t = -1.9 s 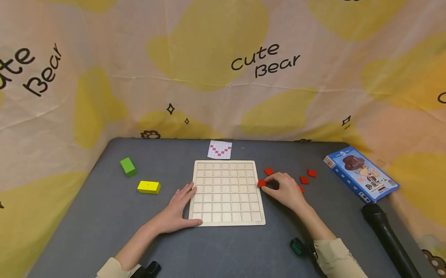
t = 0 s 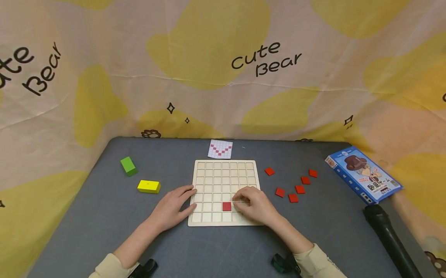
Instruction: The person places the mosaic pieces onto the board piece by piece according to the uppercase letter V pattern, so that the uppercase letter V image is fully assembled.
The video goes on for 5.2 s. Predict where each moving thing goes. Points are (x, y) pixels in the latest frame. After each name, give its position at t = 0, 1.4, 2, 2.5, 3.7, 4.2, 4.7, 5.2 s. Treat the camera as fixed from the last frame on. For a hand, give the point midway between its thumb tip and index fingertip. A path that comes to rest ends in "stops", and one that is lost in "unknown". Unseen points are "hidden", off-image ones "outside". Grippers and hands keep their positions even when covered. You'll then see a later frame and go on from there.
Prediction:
red square mosaic tile: (269, 171) (269, 171) (240, 185) (223, 195) (217, 197) stops
right hand: (231, 203) (269, 174) (241, 188) (222, 197) (220, 197) (224, 197) (263, 193) (282, 193)

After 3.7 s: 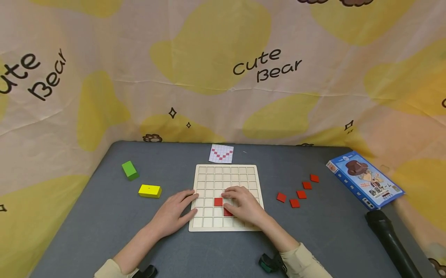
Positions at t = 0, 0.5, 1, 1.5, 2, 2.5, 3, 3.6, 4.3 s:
red square mosaic tile: (282, 198) (282, 198) (281, 197) (281, 197) (278, 196) (257, 192) (232, 195) (212, 193) (209, 193)
right hand: (221, 201) (225, 202) (265, 198) (283, 198) (279, 198) (257, 196) (232, 197) (212, 194) (212, 193)

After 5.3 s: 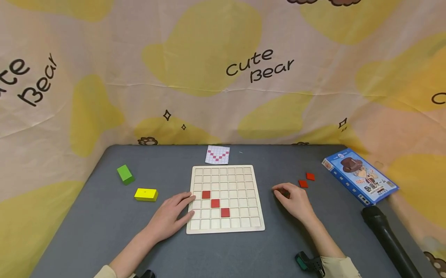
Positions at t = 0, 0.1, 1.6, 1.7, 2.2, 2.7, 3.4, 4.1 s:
red square mosaic tile: hidden hidden (278, 188) (272, 187) (239, 189) (217, 190) (196, 186) (197, 186)
right hand: (272, 192) (279, 191) (275, 189) (269, 188) (237, 190) (214, 192) (195, 189) (202, 187)

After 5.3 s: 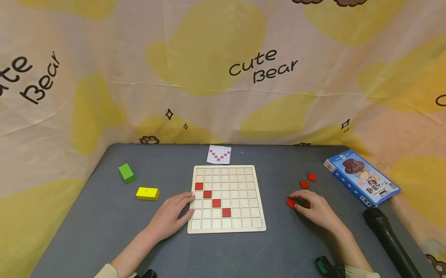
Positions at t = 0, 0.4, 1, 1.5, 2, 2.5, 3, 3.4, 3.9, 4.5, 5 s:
red square mosaic tile: (291, 203) (287, 201) (284, 200) (265, 198) (238, 202) stops
red square mosaic tile: (305, 185) (305, 185) (305, 185) (305, 185) (305, 185) (305, 185) (305, 185) (305, 185) (304, 184) (299, 185) (285, 187)
right hand: (289, 202) (288, 204) (284, 203) (265, 201) (239, 204) (236, 204) (243, 199) (275, 186) (301, 185) (298, 186) (284, 188)

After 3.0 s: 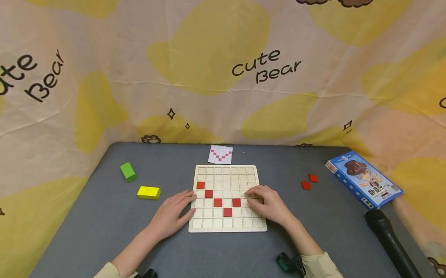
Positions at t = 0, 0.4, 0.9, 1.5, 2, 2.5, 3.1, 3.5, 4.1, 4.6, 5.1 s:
red square mosaic tile: (306, 185) (306, 185) (305, 185) (300, 186) (286, 188) (260, 192) (247, 194) stops
red square mosaic tile: (314, 178) (314, 178) (314, 178) (314, 178) (314, 178) (314, 178) (314, 178) (314, 178) (314, 178) (310, 179) (304, 181)
right hand: (244, 199) (276, 187) (302, 185) (300, 187) (285, 189) (260, 194) (246, 195) (245, 195) (265, 184) (305, 177) (303, 181)

